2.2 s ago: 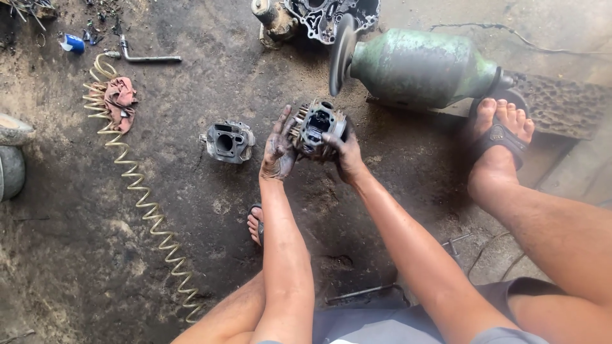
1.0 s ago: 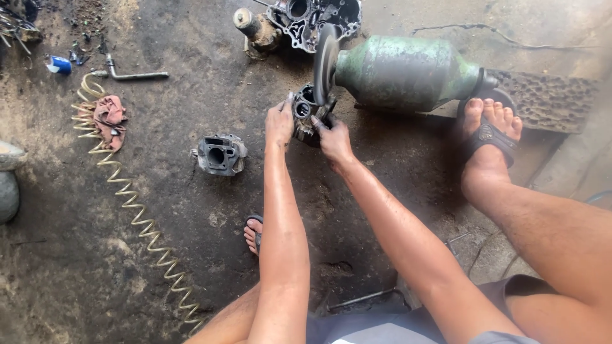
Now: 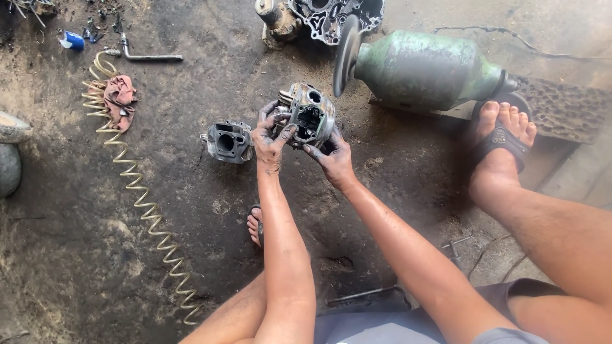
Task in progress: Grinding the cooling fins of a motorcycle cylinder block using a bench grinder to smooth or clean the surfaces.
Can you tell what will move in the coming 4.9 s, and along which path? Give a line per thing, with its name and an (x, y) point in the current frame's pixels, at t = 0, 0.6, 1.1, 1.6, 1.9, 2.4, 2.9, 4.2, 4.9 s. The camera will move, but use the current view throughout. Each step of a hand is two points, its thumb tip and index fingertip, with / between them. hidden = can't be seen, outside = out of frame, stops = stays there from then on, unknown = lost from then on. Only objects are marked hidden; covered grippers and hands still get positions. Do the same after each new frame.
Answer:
finned metal motorcycle cylinder head: (307, 115) (328, 126) (333, 122) (333, 121) (324, 113) (311, 125) (324, 114) (315, 111) (337, 113)
left hand: (297, 126)/(291, 114) (299, 117)/(306, 123) (309, 111)/(313, 122) (309, 106)/(312, 119) (300, 107)/(304, 109) (292, 114)/(304, 111) (304, 105)/(315, 116) (297, 103)/(317, 106) (318, 102)/(339, 108)
right hand: (305, 148)/(312, 132) (313, 138)/(330, 123) (323, 132)/(343, 119) (319, 128)/(340, 115) (319, 128)/(338, 108) (308, 154)/(343, 120) (321, 129)/(336, 118) (315, 127)/(322, 123) (338, 117)/(344, 118)

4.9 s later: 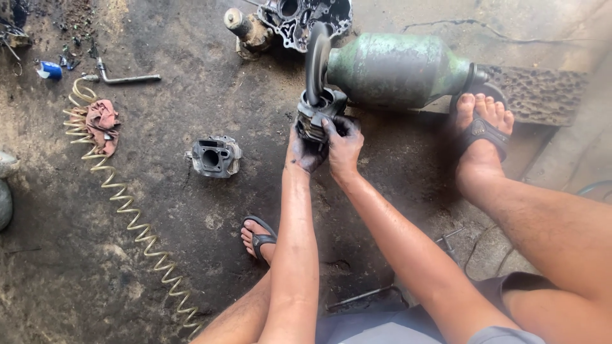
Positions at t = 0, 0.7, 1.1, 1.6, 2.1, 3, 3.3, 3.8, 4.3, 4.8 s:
finned metal motorcycle cylinder head: (319, 116) (295, 153) (307, 134) (313, 126) (313, 127) (316, 126) (318, 127) (325, 125) (329, 125) (332, 129)
left hand: (300, 106)/(322, 110) (276, 137)/(280, 127) (288, 134)/(285, 124) (300, 132)/(287, 119) (299, 132)/(286, 118) (285, 112)/(292, 107) (291, 110)/(297, 104) (294, 104)/(303, 106) (296, 103)/(304, 108) (303, 112)/(310, 110)
right hand: (320, 120)/(327, 121) (308, 151)/(310, 127) (332, 112)/(314, 119) (333, 108)/(321, 109) (334, 115)/(328, 117) (328, 121)/(355, 121) (330, 121)/(365, 128) (336, 122)/(362, 135) (350, 121)/(365, 134) (355, 128)/(363, 128)

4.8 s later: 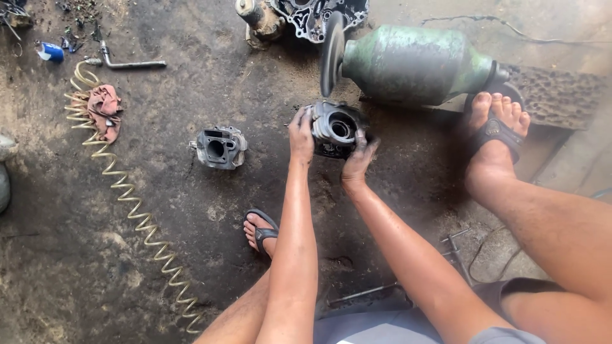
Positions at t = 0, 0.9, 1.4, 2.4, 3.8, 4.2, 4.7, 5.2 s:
finned metal motorcycle cylinder head: (336, 129) (313, 118) (316, 128) (326, 125) (309, 101) (306, 108) (288, 126) (304, 114)
left hand: (307, 111)/(315, 109) (300, 110)/(298, 111) (286, 114)/(301, 109) (294, 113)/(304, 108) (293, 77)/(304, 82) (287, 82)/(296, 86) (262, 106)/(278, 101) (280, 95)/(295, 97)
right hand: (359, 129)/(366, 129) (315, 114)/(326, 109) (314, 142)/(337, 110) (329, 134)/(354, 115) (317, 113)/(327, 112) (307, 131)/(319, 129) (296, 145)/(307, 137) (303, 129)/(316, 126)

